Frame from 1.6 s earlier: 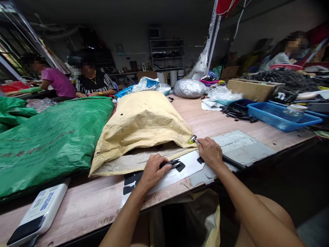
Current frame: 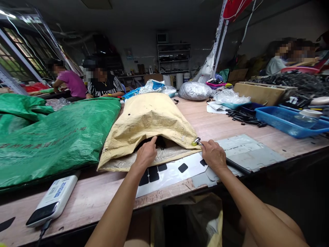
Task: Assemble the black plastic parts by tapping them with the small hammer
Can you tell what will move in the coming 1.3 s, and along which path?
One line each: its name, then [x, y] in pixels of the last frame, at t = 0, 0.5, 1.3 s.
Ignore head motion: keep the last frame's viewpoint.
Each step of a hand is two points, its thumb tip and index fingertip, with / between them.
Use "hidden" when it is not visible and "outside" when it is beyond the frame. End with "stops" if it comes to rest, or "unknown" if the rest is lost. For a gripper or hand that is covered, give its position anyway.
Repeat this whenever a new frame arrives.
left hand: [155, 145]/[157, 138] [165, 143]/[161, 140] [168, 144]/[162, 143]

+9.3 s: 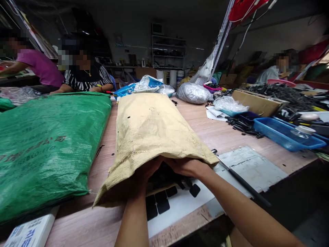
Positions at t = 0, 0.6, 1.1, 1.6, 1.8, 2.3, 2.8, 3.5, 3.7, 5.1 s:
small hammer with yellow face and black handle: [236, 176] [236, 176] [236, 176] [236, 176] [236, 176] [236, 176] [240, 177] [250, 195] [243, 223] [219, 227]
full yellow woven sack: [151, 141] [153, 140] [154, 135] [157, 135] [154, 135] [155, 136] [156, 137] [157, 140] stops
heap of black plastic parts: [169, 177] [174, 170] stops
left hand: [165, 152]/[159, 142] [170, 163]/[168, 170] [148, 141]/[158, 142] [153, 144]/[156, 143] [152, 144]/[156, 143] [155, 144]/[158, 143] [165, 158]/[163, 159] [177, 201]/[177, 197] [184, 203]/[184, 197] [180, 207]/[182, 200]

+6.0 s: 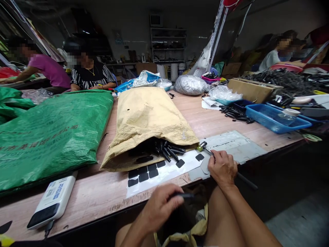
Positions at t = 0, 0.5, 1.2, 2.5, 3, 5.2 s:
small hammer with yellow face and black handle: [226, 165] [224, 165] [224, 165] [202, 189] [226, 162] [224, 159]
black plastic part: hidden hidden [159, 167] [167, 169] [170, 168] hidden
left hand: [182, 197]/[185, 197] [179, 234]/[180, 219] [158, 169]/[158, 166] [168, 172]/[170, 168] [166, 173]/[168, 168] [157, 246]/outside
right hand: [214, 156]/[212, 151] [213, 157]/[212, 151] [211, 155]/[211, 153] [189, 178]/[180, 165] [212, 151]/[211, 148] [211, 171]/[208, 173]

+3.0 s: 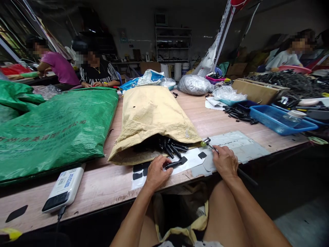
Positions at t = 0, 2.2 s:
left hand: [169, 169]/[171, 165] [159, 238]/[165, 244]
right hand: [215, 151]/[214, 147] [213, 170]/[210, 172]

